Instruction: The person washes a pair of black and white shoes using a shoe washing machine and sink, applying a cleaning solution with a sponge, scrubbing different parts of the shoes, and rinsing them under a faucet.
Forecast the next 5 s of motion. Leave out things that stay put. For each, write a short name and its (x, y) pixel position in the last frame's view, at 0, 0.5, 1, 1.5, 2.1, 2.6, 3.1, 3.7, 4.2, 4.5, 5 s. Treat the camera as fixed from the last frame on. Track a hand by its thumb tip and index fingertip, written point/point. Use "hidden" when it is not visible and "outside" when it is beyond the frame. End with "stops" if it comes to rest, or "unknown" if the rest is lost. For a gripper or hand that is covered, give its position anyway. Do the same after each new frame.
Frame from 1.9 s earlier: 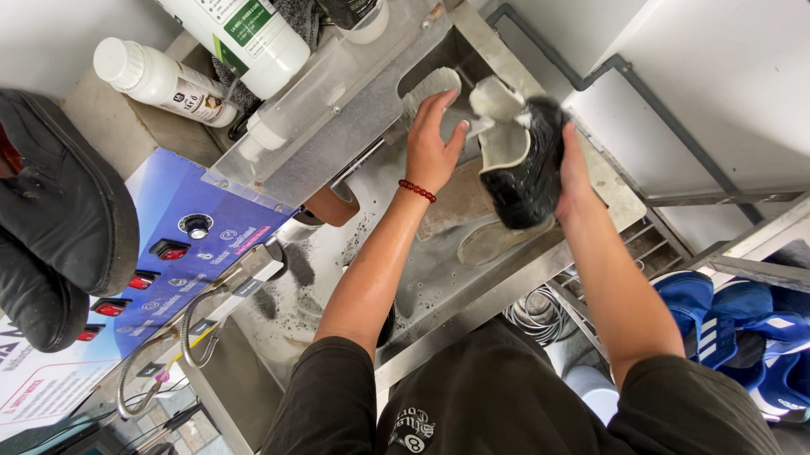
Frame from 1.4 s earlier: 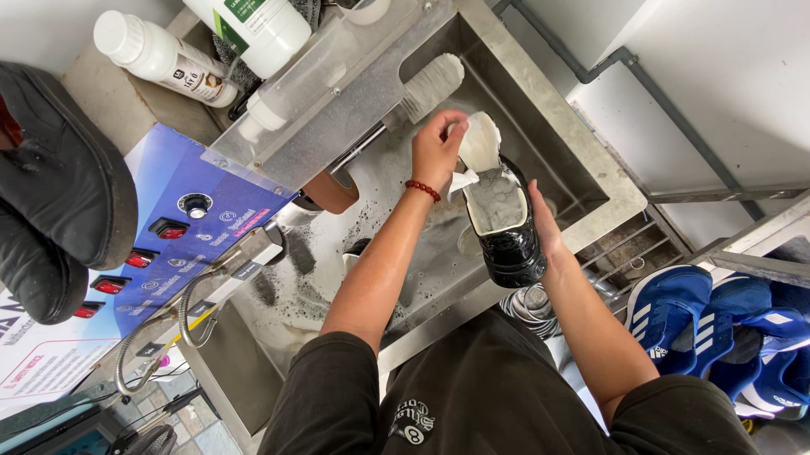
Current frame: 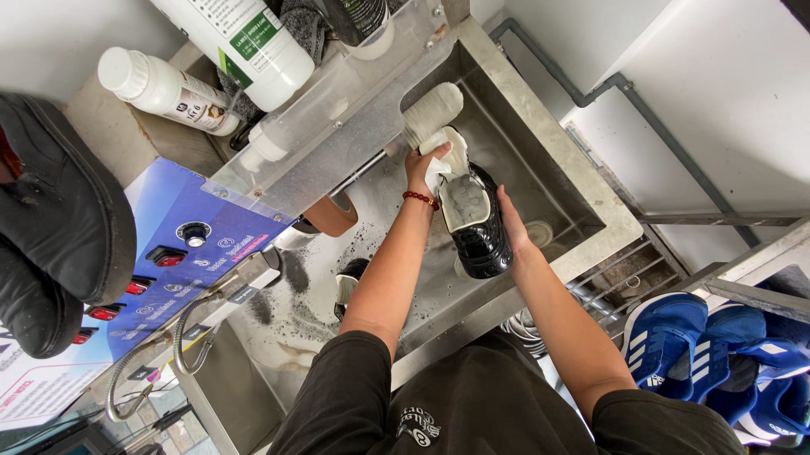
black sneaker with white lining and strap: (471, 212) (474, 212) (475, 217) (473, 216) (467, 211) (480, 212) (464, 217) (495, 81) (426, 146) (422, 144) (438, 125)
left hand: (448, 146)/(438, 141) (447, 142)/(438, 136) (452, 149)/(447, 140) (464, 188)/(460, 176) (444, 154)/(444, 143) (424, 196)/(421, 193) (484, 162)/(491, 118) (350, 340)/(344, 326) (332, 366)/(324, 353) (342, 364)/(332, 348) (328, 389)/(317, 376)
right hand: (499, 187)/(466, 196) (500, 184)/(466, 193) (505, 191)/(468, 198) (505, 193)/(468, 196) (495, 187)/(461, 194) (513, 188)/(478, 192) (493, 182)/(462, 180) (513, 77)/(526, 64) (425, 146)/(434, 128) (421, 145)/(432, 128) (445, 103)/(446, 89)

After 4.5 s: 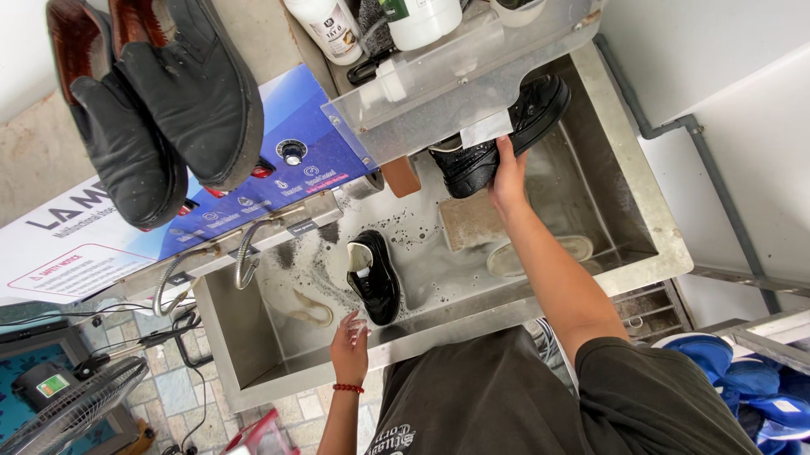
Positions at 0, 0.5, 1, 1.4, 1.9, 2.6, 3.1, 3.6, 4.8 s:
black sneaker with white lining and strap: (502, 135) (525, 120) (499, 143) (500, 139) (531, 116) (515, 118) (527, 119) (552, 119) (553, 115)
left hand: (363, 330)/(357, 312) (343, 351)/(334, 336) (355, 338)/(348, 321) (412, 308)/(411, 288) (512, 166)/(523, 132) (485, 107)/(469, 98) (492, 114)/(479, 98) (550, 136)/(549, 76) (549, 136)/(546, 73)
right hand: (504, 136)/(514, 122) (543, 100)/(542, 87) (498, 139)/(522, 123) (495, 136)/(528, 124) (541, 95)/(526, 110) (503, 115)/(502, 82) (513, 115)/(513, 77) (546, 144)/(560, 93) (551, 138)/(561, 88)

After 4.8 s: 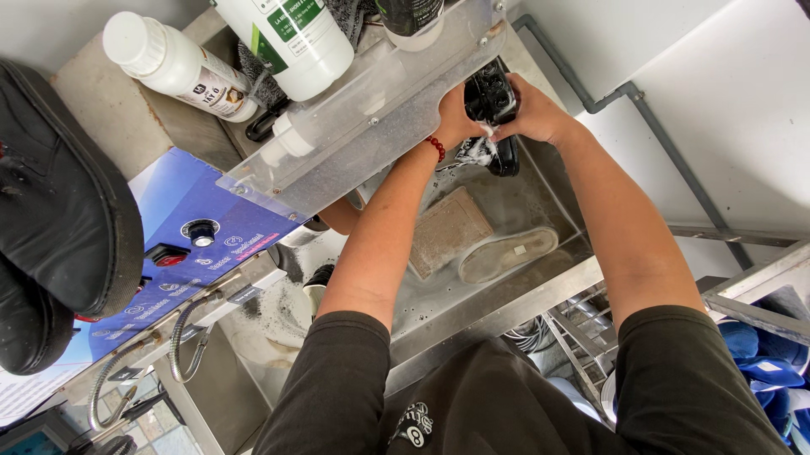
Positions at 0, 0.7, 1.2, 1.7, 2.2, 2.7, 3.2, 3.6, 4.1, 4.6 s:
black sneaker with white lining and strap: (491, 114) (487, 102) (466, 110) (465, 117) (464, 111) (466, 112) (462, 112) stops
left hand: (492, 135)/(475, 69) (474, 129)/(463, 77) (463, 129)/(449, 82) (428, 229)/(413, 199) (326, 351)/(308, 337) (313, 358)/(299, 350) stops
right hand: (492, 141)/(493, 84) (493, 135)/(497, 59) (481, 134)/(456, 83) (479, 123)/(463, 84) (477, 126)/(490, 85) (475, 124)/(493, 88) (478, 124)/(491, 87) (476, 123)/(479, 78) stops

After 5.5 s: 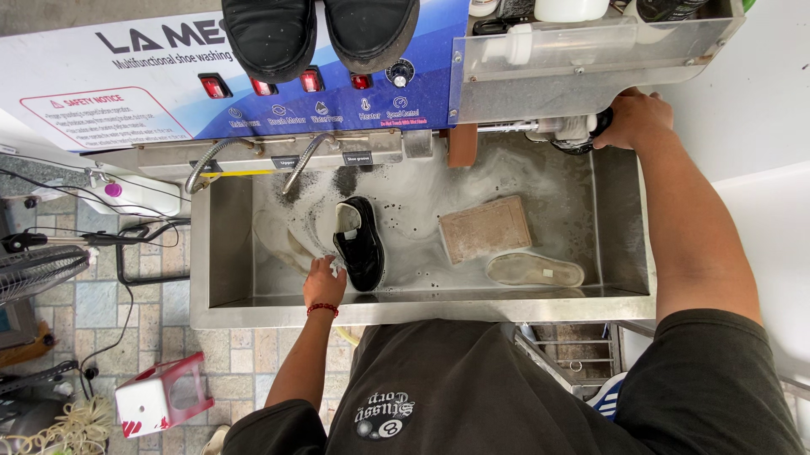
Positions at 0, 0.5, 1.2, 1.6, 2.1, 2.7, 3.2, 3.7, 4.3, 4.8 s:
black sneaker with white lining and strap: (587, 130) (589, 130) (588, 131) (587, 132) (591, 127) (630, 150) (615, 244) (639, 234) (624, 141) (591, 153)
left hand: (340, 269)/(334, 258) (341, 269)/(334, 258) (340, 267)/(333, 257) (339, 268)/(333, 257) (339, 267)/(332, 256) (459, 256)/(462, 238) (630, 247)/(624, 232) (590, 285)/(605, 270) (418, 272)/(419, 256) (420, 274)/(422, 258)
right hand: (597, 149)/(611, 106) (595, 149)/(611, 104) (593, 151)/(611, 107) (593, 151)/(615, 112) (596, 145)/(612, 98) (631, 171)/(659, 135) (624, 255)/(658, 238) (668, 257)/(645, 233) (657, 127)/(637, 121) (584, 155)/(589, 146)

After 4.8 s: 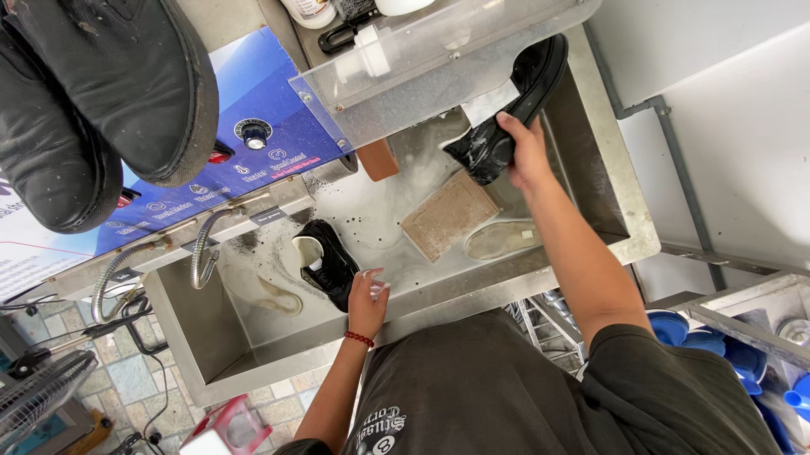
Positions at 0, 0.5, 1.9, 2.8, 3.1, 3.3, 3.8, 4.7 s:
black sneaker with white lining and strap: (510, 111) (490, 113) (514, 106) (535, 74) (535, 78) (530, 84) (535, 90) (545, 84)
left hand: (386, 286)/(383, 271) (382, 300)/(378, 284) (434, 247)/(434, 229) (515, 109)/(521, 54) (520, 98)/(511, 52) (521, 98)/(506, 43) (520, 114)/(521, 46) (533, 105)/(527, 54)
right hand: (502, 118)/(508, 102) (473, 122)/(486, 107) (523, 95)/(521, 91) (567, 66)/(551, 76) (532, 113)/(557, 39) (524, 113)/(537, 49) (525, 120)/(553, 55) (537, 114)/(565, 46)

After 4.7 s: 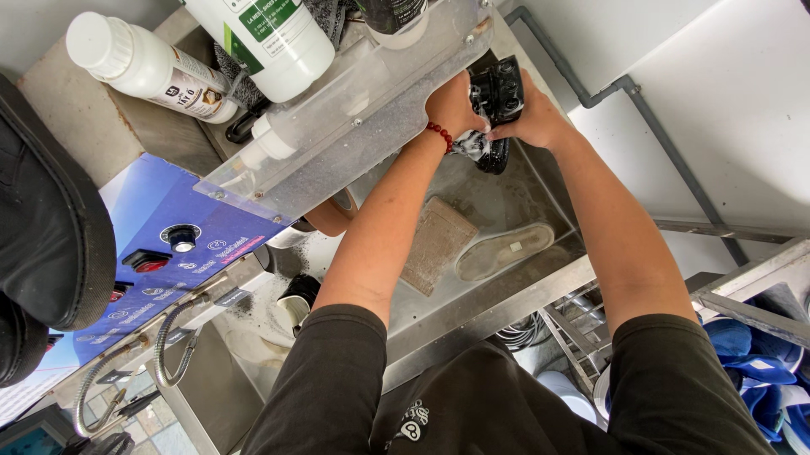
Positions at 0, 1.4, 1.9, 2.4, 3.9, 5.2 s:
black sneaker with white lining and strap: (494, 107) (486, 119) (475, 127) (445, 123) (452, 121) (423, 157)
left hand: (487, 130)/(469, 81) (354, 311)/(345, 295) (327, 353)/(317, 341) (322, 352)/(317, 343) (325, 348)/(319, 340) (320, 345)/(318, 341)
right hand: (491, 141)/(504, 67) (453, 139)/(461, 96) (442, 133)/(441, 101) (408, 94)/(413, 46) (429, 139)/(425, 93) (438, 153)/(417, 122)

